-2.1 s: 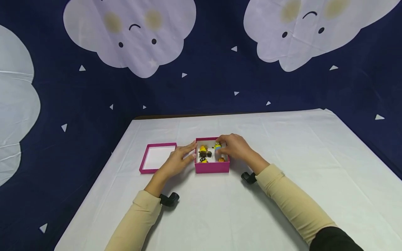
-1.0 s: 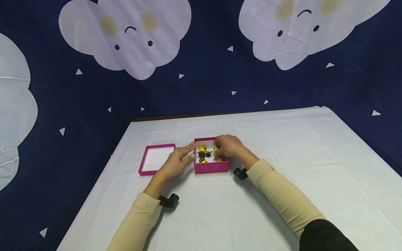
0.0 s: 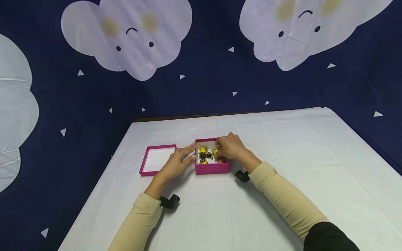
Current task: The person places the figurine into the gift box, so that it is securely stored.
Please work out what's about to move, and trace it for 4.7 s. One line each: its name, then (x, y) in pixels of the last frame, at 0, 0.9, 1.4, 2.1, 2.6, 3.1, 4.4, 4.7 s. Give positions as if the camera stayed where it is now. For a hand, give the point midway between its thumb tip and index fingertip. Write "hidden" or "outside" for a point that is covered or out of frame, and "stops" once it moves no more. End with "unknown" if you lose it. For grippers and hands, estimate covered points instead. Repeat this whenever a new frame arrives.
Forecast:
left hand: (196, 151) (196, 151) (196, 151) (196, 151) (191, 148) (172, 148) (138, 158) (139, 159)
right hand: (216, 151) (216, 152) (217, 153) (217, 147) (211, 143) (197, 144) (170, 157) (170, 158)

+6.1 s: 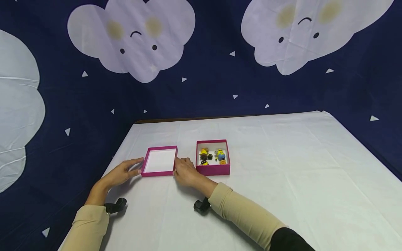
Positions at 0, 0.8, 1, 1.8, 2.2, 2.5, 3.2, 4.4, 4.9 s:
pink gift box lid: (160, 161) (159, 161) (158, 160) (154, 149) (161, 142) (169, 136) (188, 132) (204, 129) (207, 134)
left hand: (143, 166) (143, 166) (141, 164) (135, 155) (142, 148) (151, 144) (171, 139) (187, 137) (191, 138)
right hand: (175, 166) (174, 165) (173, 164) (172, 155) (180, 148) (189, 143) (206, 138) (223, 133) (226, 134)

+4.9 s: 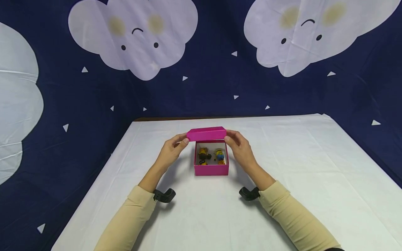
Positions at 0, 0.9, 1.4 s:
pink gift box lid: (207, 134) (210, 147) (211, 150)
left hand: (190, 138) (194, 153) (195, 156)
right hand: (225, 134) (227, 151) (229, 155)

